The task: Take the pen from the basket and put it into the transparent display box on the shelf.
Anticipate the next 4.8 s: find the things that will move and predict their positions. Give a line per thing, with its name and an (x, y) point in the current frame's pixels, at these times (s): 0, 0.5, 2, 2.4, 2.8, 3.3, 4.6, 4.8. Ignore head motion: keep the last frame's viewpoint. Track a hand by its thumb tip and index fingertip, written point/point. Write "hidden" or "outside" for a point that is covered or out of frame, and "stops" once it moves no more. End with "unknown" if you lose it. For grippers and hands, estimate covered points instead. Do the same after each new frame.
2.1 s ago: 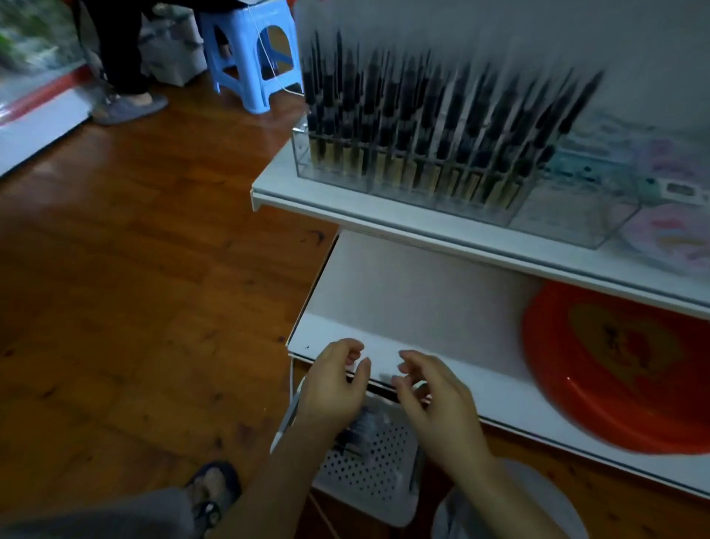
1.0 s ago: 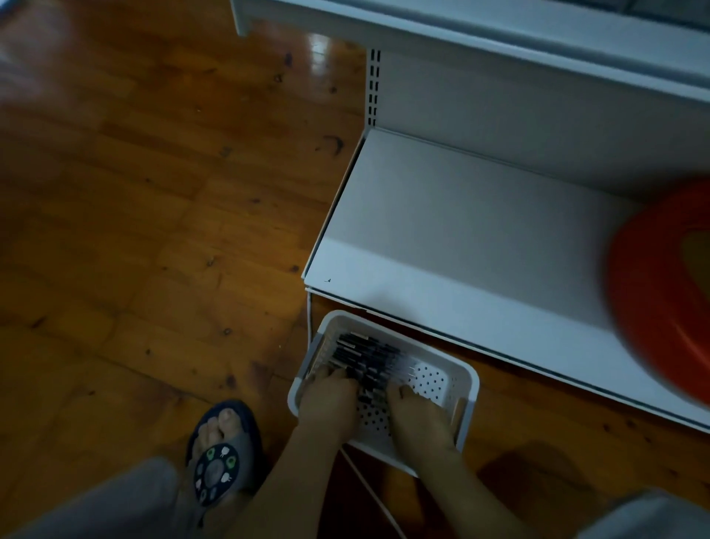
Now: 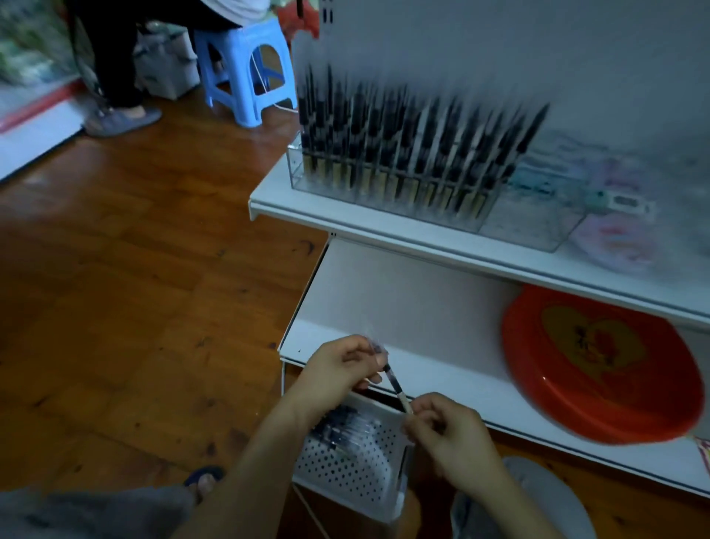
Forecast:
black pen with clear cap: (394, 382) (479, 308) (544, 145) (539, 152) (535, 157) stops
black pen with clear cap: hidden hidden hidden hidden hidden hidden (355, 414) (383, 392)
left hand: (382, 359)/(383, 358) (482, 298)/(503, 295) (485, 218)/(488, 184) (487, 222)/(489, 183) (467, 223)/(467, 212) (341, 364)/(342, 356) (339, 407)/(339, 402) (353, 391)/(357, 388)
right hand: (409, 422)/(411, 424) (519, 302)/(533, 261) (576, 95)/(588, 51) (567, 118)/(578, 72) (561, 172)/(592, 124) (372, 376)/(371, 353) (375, 412)/(371, 414) (403, 394)/(402, 387)

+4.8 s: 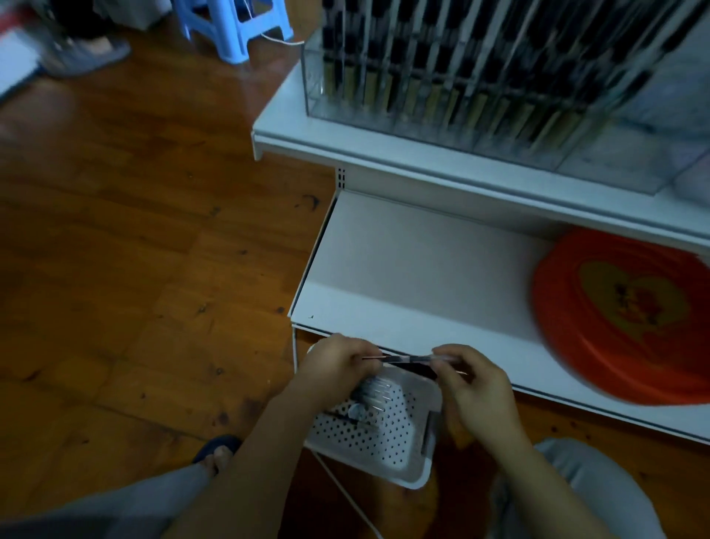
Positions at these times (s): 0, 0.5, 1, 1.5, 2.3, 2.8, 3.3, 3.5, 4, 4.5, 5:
black pen with clear cap: (408, 359) (519, 285) outside outside (678, 64) stops
black pen with clear cap: hidden hidden hidden hidden hidden hidden hidden hidden (362, 421) (394, 361) (465, 287)
left hand: (379, 360)/(383, 358) (482, 316)/(480, 307) (690, 179)/(675, 142) (649, 182)/(644, 102) (663, 148)/(673, 86) (426, 279)/(426, 291) (341, 400)/(340, 385) (337, 414)/(338, 402) (334, 407)/(340, 395) (390, 344)/(383, 346) (490, 277)/(496, 287)
right hand: (434, 363)/(433, 356) (593, 278)/(641, 239) outside outside outside (470, 295)/(470, 265) (365, 396)/(363, 390) (375, 419)/(368, 409) (379, 421)/(381, 420) (420, 380)/(415, 380) (487, 350)/(475, 354)

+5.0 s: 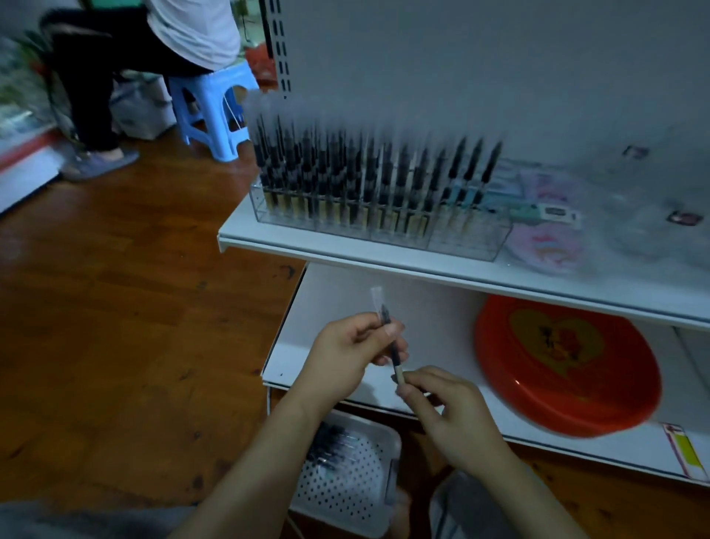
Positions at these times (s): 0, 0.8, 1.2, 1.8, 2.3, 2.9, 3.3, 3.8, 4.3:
black pen with clear cap: (390, 337) (562, 173) (522, 167) (499, 189) stops
black pen with clear cap: hidden hidden hidden hidden hidden hidden (324, 463) (332, 452) (376, 391)
left hand: (392, 327)/(400, 334) (520, 223)/(508, 179) (479, 252)/(474, 203) (473, 254)/(474, 205) (371, 328)/(369, 321) (310, 446)/(307, 429) (299, 461)/(302, 457) (301, 436)/(306, 442) (335, 404)/(340, 407)
right hand: (401, 386)/(393, 390) (616, 116)/(655, 72) (552, 117)/(561, 87) (517, 167)/(543, 104) (412, 334)/(418, 308) (340, 453)/(339, 449) (352, 479)/(343, 471) (357, 457)/(354, 463) (407, 385)/(413, 369)

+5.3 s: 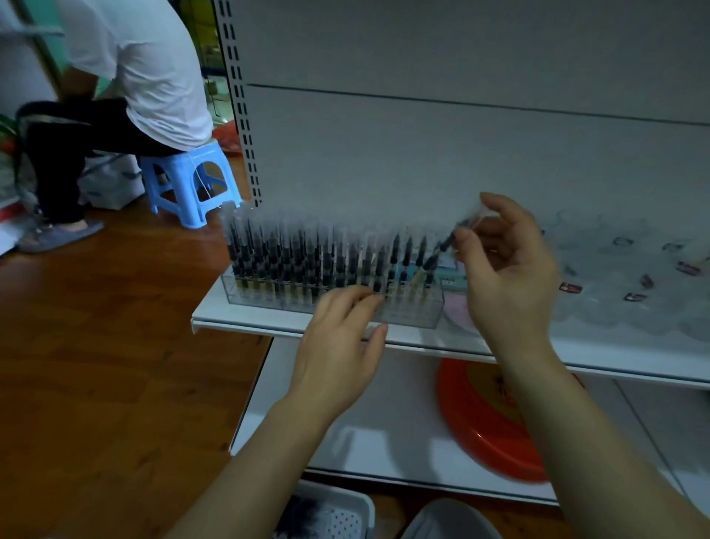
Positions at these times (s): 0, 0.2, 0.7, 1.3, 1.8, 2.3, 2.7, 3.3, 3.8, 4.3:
black pen with clear cap: (442, 249) (418, 242) (397, 268) (390, 278) stops
black pen with clear cap: hidden hidden hidden hidden hidden hidden outside (334, 457) (370, 373) (426, 278)
left hand: (379, 323)/(374, 297) (378, 325)/(375, 300) (371, 325)/(373, 310) (341, 353)/(342, 351) (293, 492)/(287, 482) outside/(278, 522) outside/(281, 528) (311, 469)/(311, 468) (356, 404)/(338, 407) (396, 334)/(385, 310)
right hand: (465, 231)/(482, 198) (435, 224)/(442, 192) (403, 258)/(396, 219) (385, 345)/(387, 314) (313, 498)/(311, 479) outside outside/(324, 538) (352, 444)/(347, 427) (384, 357)/(388, 332) (448, 252)/(467, 219)

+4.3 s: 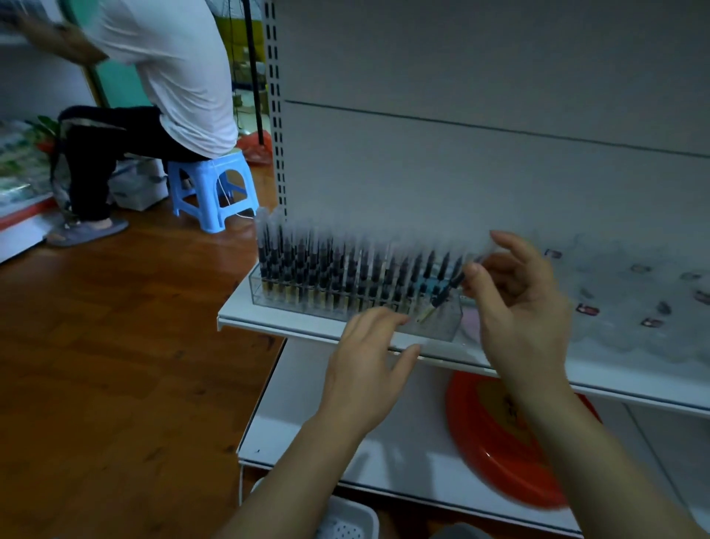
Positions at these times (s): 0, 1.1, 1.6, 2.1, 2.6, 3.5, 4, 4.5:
black pen with clear cap: (447, 290) (424, 278) (422, 287) stops
black pen with clear cap: hidden hidden hidden hidden hidden outside (340, 482) (389, 406)
left hand: (416, 343)/(405, 319) (396, 342)/(394, 301) (395, 339)/(393, 304) (341, 400)/(338, 398) (301, 523)/(293, 502) (278, 537)/(283, 516) (308, 487)/(312, 488) (376, 428)/(360, 432)
right hand: (472, 266)/(492, 235) (431, 261)/(434, 235) (433, 281)/(443, 238) (366, 411)/(370, 389) (321, 524)/(321, 519) outside (360, 477)/(355, 464) (407, 395)/(415, 377)

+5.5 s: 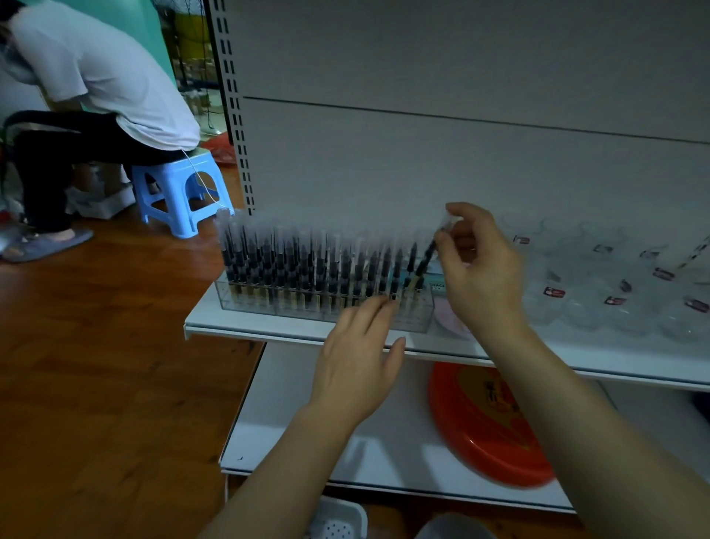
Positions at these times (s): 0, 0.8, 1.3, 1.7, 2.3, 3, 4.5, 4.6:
black pen with clear cap: (427, 257) (410, 281) (410, 281) hidden hidden hidden hidden hidden
black pen with clear cap: hidden hidden hidden hidden outside (313, 505) (459, 255) (451, 259)
left hand: (399, 338)/(389, 303) (391, 329)/(385, 308) (319, 412)/(310, 401) (290, 498)/(282, 486) outside/(270, 534) (293, 510)/(299, 507) (419, 331)/(404, 303) (414, 335)/(401, 307)
right hand: (443, 233)/(448, 207) (432, 277)/(434, 240) (347, 409)/(345, 385) (313, 489)/(314, 468) outside (340, 494)/(339, 489) (482, 239)/(500, 206) (468, 243)/(481, 208)

